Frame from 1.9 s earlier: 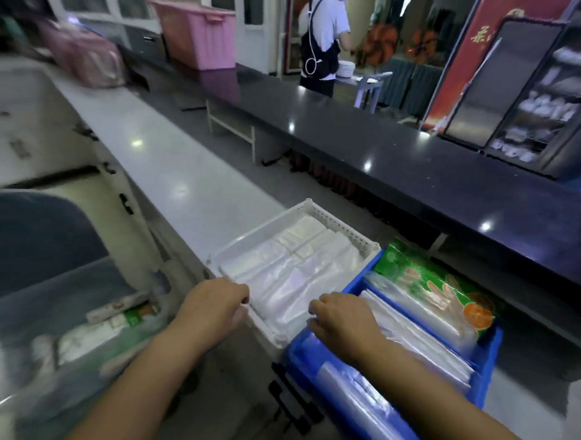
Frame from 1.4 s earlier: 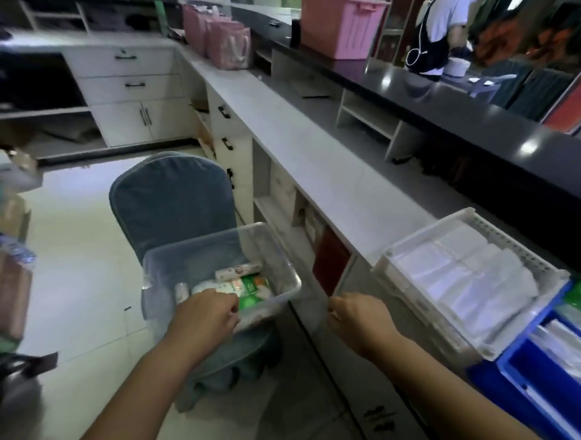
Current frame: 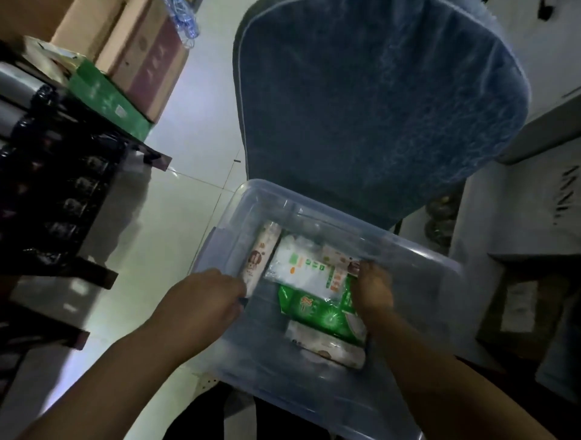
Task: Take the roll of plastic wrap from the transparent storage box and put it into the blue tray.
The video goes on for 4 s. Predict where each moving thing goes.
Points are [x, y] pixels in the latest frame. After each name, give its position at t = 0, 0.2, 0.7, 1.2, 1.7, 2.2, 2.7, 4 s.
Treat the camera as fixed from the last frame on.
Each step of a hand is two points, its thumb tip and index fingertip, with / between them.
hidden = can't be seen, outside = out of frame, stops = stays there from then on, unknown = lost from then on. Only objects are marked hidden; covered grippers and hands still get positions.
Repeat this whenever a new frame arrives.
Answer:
white roll with printed label: [343, 260] [340, 260] [314, 279] [290, 306] [207, 240] [205, 248] [225, 252] outside
white roll with printed label: [261, 258] [261, 258] [261, 258] [261, 258] [261, 258] [256, 268] [273, 291] hidden
left hand: [229, 322]/[233, 313] [255, 300]/[254, 299] [252, 334]/[262, 319] [237, 338]/[248, 299] [173, 285]/[157, 252] [168, 291]/[152, 264] [183, 305]/[161, 266] unknown
right hand: [358, 276]/[359, 270] [354, 281]/[361, 265] [323, 300]/[332, 293] [316, 300]/[313, 288] [271, 283]/[266, 274] [270, 267]/[263, 255] [300, 313]/[301, 290] unknown

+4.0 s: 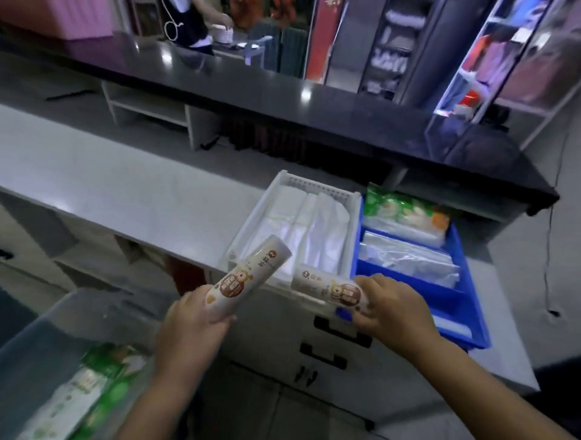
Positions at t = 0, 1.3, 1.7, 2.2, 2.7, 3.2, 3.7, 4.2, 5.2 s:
white roll with printed label: [245, 277] [459, 229] [528, 249] [521, 254] [510, 259] [418, 292] [421, 299] [445, 297] [445, 297]
white roll with printed label: [334, 290] [564, 241] [564, 241] [564, 241] [564, 241] [564, 241] [564, 241] [564, 241] hidden
plain plastic wrap roll: [449, 327] [449, 327] [442, 313] [450, 298] [443, 272] [368, 204] [388, 218] [416, 267] [402, 289]
left hand: [236, 320]/[223, 297] [425, 273]/[410, 253] [408, 297]/[392, 292] [410, 284]/[415, 260] [429, 261]/[433, 233] [345, 194]/[331, 176] [368, 208]/[360, 186] [404, 253]/[401, 229] [367, 261]/[371, 253]
right hand: [357, 319]/[359, 294] [433, 242]/[428, 237] [504, 255]/[503, 248] [503, 257]/[500, 251] [479, 254]/[482, 254] [416, 307]/[413, 291] [418, 299]/[418, 291] [429, 290]/[432, 262] [403, 283]/[393, 264]

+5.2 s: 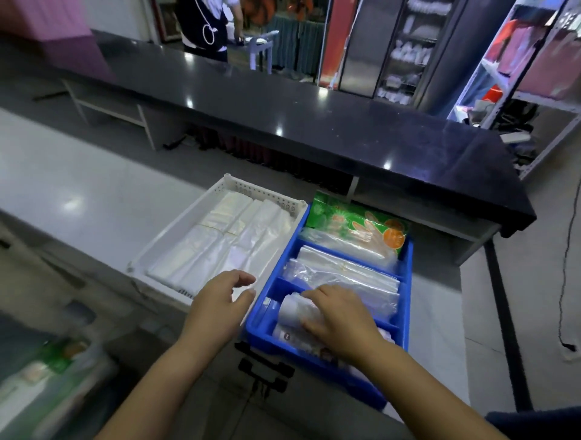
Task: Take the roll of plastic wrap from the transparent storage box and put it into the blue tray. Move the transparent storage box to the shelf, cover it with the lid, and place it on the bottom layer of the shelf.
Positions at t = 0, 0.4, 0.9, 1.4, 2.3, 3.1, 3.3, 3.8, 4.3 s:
transparent storage box: [50, 381] [50, 381] [50, 381] [50, 381] [26, 428] outside outside outside outside
plain plastic wrap roll: [313, 319] [330, 335] stops
left hand: [252, 288]/[257, 279] [98, 339]/[103, 330] outside outside outside outside outside outside outside
right hand: [299, 316]/[298, 290] [196, 332]/[198, 314] outside outside outside outside outside unknown

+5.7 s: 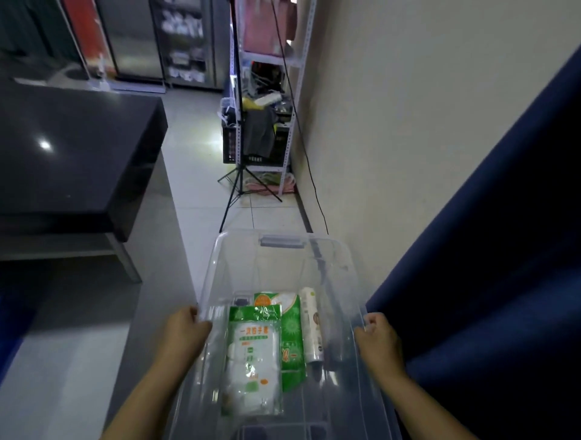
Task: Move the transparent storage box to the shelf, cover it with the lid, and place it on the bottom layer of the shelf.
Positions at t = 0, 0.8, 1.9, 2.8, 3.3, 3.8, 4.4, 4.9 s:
transparent storage box: [283, 340] [255, 190] [188, 107] [133, 72] [132, 57] [164, 66] [181, 98] [192, 121]
left hand: [206, 324]/[206, 325] [206, 181]/[200, 179] [150, 102]/[149, 97] [97, 64]/[94, 66] [102, 46]/[100, 47] [143, 55]/[141, 57] [167, 91]/[166, 92] [179, 117]/[177, 117]
right hand: [359, 330]/[361, 329] [296, 181]/[299, 181] [214, 97]/[214, 96] [155, 64]/[155, 64] [155, 53]/[157, 53] [185, 67]/[188, 69] [199, 102]/[203, 103] [209, 125]/[212, 125]

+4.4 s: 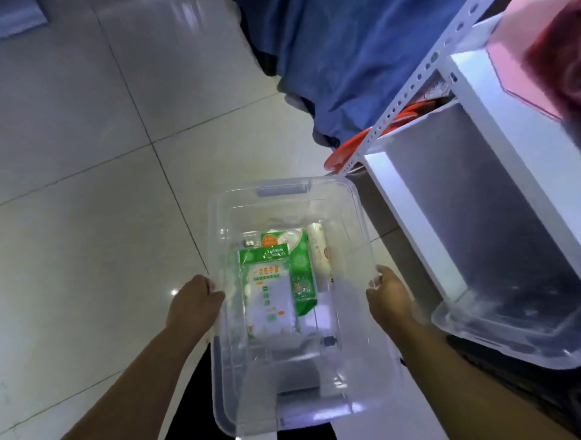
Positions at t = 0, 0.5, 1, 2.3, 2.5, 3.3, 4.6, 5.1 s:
transparent storage box: [298, 304] [295, 257] [299, 244] [310, 256] stops
transparent box lid: [508, 331] [508, 331] [508, 331] [521, 312] [502, 308] [323, 248] [310, 247] [310, 253]
left hand: [218, 292]/[212, 291] [250, 260]/[245, 262] [259, 261]/[251, 257] [357, 272]/[361, 264] [349, 264]/[354, 257] [305, 227]/[286, 216] [266, 277]/[268, 283] [302, 296]/[309, 269]
right hand: [371, 286]/[375, 267] [351, 250]/[354, 238] [352, 245]/[357, 234] [579, 338]/[575, 341] [533, 317]/[536, 327] [293, 320]/[305, 318] [328, 330]/[342, 322] [347, 325]/[364, 324]

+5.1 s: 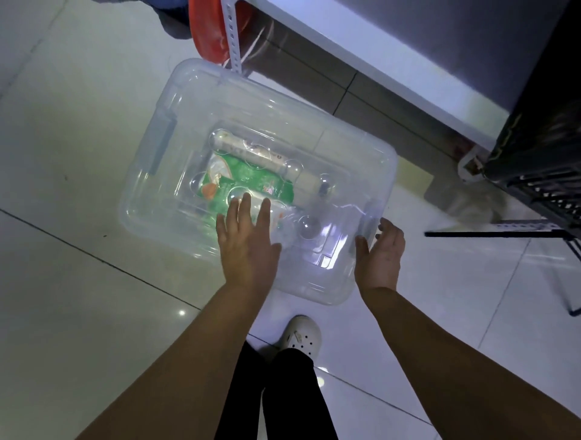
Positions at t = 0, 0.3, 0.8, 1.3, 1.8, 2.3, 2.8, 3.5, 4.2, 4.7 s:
transparent storage box: [259, 186] [259, 186] [259, 186] [259, 186] [259, 186] [259, 186] [252, 181] [300, 194] outside outside
transparent box lid: [259, 180] [258, 179] [259, 179] [259, 177] [268, 179] [271, 176] [255, 181] [294, 194] outside outside
left hand: [277, 240]/[262, 196] [290, 242]/[278, 192] [290, 242]/[279, 195] [197, 191]/[165, 156] [168, 162]/[140, 145] [149, 156]/[128, 130] [210, 252]/[193, 257] [114, 202]/[85, 202] outside outside
right hand: [360, 236]/[379, 221] [363, 225]/[385, 225] [366, 229]/[370, 241] [271, 202]/[272, 175] [241, 200]/[238, 170] [243, 200]/[240, 173] [331, 134]/[344, 129] [468, 177]/[469, 199] outside outside/[515, 65]

